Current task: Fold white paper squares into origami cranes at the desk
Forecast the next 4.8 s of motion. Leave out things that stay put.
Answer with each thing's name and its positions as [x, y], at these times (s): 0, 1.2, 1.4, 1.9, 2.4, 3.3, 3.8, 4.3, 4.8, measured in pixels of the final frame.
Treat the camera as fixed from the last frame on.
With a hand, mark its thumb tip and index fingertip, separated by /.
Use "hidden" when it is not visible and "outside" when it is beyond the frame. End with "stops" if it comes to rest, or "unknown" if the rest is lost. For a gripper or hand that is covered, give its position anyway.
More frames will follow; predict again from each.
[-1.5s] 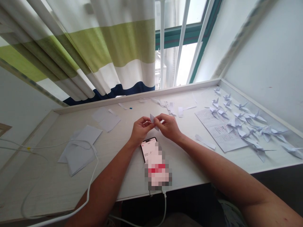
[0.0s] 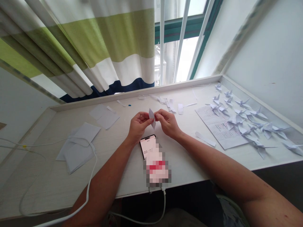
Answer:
right hand: [156, 114]/[154, 118] [151, 116]/[151, 114] stops

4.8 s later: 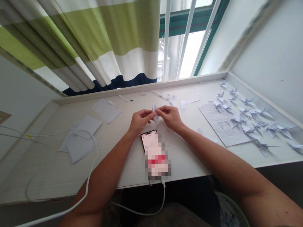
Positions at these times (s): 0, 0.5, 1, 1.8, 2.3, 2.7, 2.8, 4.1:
left hand: [156, 113]/[154, 112] [155, 112]/[153, 113] [155, 112]/[153, 114] [155, 112]/[154, 116] [152, 111]/[150, 111] [152, 111]/[147, 108] [151, 111]/[149, 110] [157, 112]/[153, 113]
right hand: [154, 110]/[155, 112] [152, 112]/[154, 114] [153, 112]/[155, 115] [153, 113]/[156, 116] [153, 118]/[151, 117] [154, 117]/[152, 117] [154, 116]/[152, 116] [153, 111]/[154, 115]

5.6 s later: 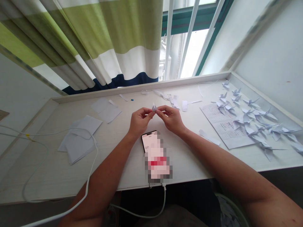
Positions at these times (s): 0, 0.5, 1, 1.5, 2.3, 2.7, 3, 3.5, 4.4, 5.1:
right hand: [155, 111]/[155, 111] [155, 111]/[159, 108] [157, 108]/[155, 107] [155, 112]/[154, 110] [157, 108]/[158, 108] [156, 109]/[156, 104] [156, 110]/[156, 109] [157, 109]/[157, 103] [156, 112]/[155, 111] [154, 112]/[159, 109]

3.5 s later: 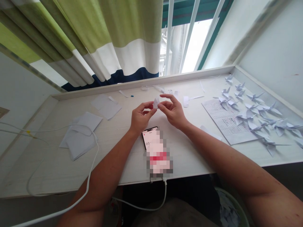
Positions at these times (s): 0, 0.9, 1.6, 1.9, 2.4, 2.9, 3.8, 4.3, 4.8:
left hand: [157, 109]/[154, 102] [155, 108]/[154, 107] [155, 106]/[151, 106] [156, 107]/[152, 106] [156, 107]/[151, 105] [156, 106]/[152, 105] [157, 105]/[153, 105] [154, 103]/[150, 104] [156, 107]/[157, 104]
right hand: [158, 105]/[158, 98] [156, 107]/[156, 107] [155, 107]/[159, 105] [156, 106]/[158, 105] [155, 106]/[159, 105] [156, 106]/[158, 104] [156, 106]/[159, 103] [153, 110]/[155, 107] [155, 109]/[156, 110]

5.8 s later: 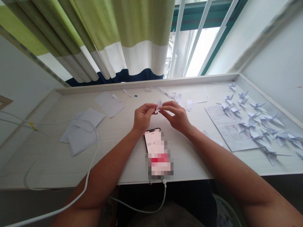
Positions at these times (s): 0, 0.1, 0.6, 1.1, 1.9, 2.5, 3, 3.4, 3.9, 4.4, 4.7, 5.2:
left hand: [157, 107]/[157, 106] [158, 109]/[159, 106] [160, 108]/[159, 108] [161, 108]/[155, 106] [165, 110]/[156, 108] [160, 105]/[154, 107] [161, 110]/[160, 106] [161, 108]/[157, 106] [161, 108]/[157, 105] [161, 107]/[157, 106] [162, 108]/[158, 103] [163, 109]/[160, 105]
right hand: [161, 111]/[157, 109] [161, 110]/[158, 109] [162, 109]/[160, 109] [162, 108]/[162, 109] [161, 108]/[162, 108] [161, 108]/[159, 110] [161, 108]/[161, 107] [161, 108]/[162, 108] [160, 108]/[161, 105] [160, 108]/[160, 105] [161, 108]/[160, 106] [161, 108]/[162, 106]

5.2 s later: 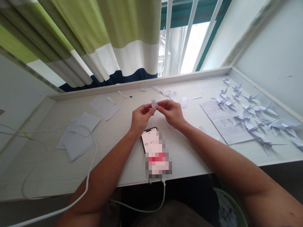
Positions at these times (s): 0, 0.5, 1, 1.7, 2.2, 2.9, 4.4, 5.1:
partly folded white paper crane: [154, 104] [156, 107] [154, 106] [153, 106] [155, 107] [156, 107] [159, 115] [162, 116]
left hand: [157, 108]/[154, 104] [159, 110]/[156, 112] [157, 108]/[154, 111] [157, 108]/[154, 110] [158, 110]/[155, 110] [157, 108]/[157, 109] [159, 116]/[158, 116] [161, 116]/[161, 115]
right hand: [155, 107]/[157, 105] [157, 106]/[154, 100] [157, 107]/[155, 109] [153, 112]/[152, 108] [155, 109]/[156, 109] [154, 110]/[156, 109] [161, 111]/[161, 113] [159, 112]/[160, 114]

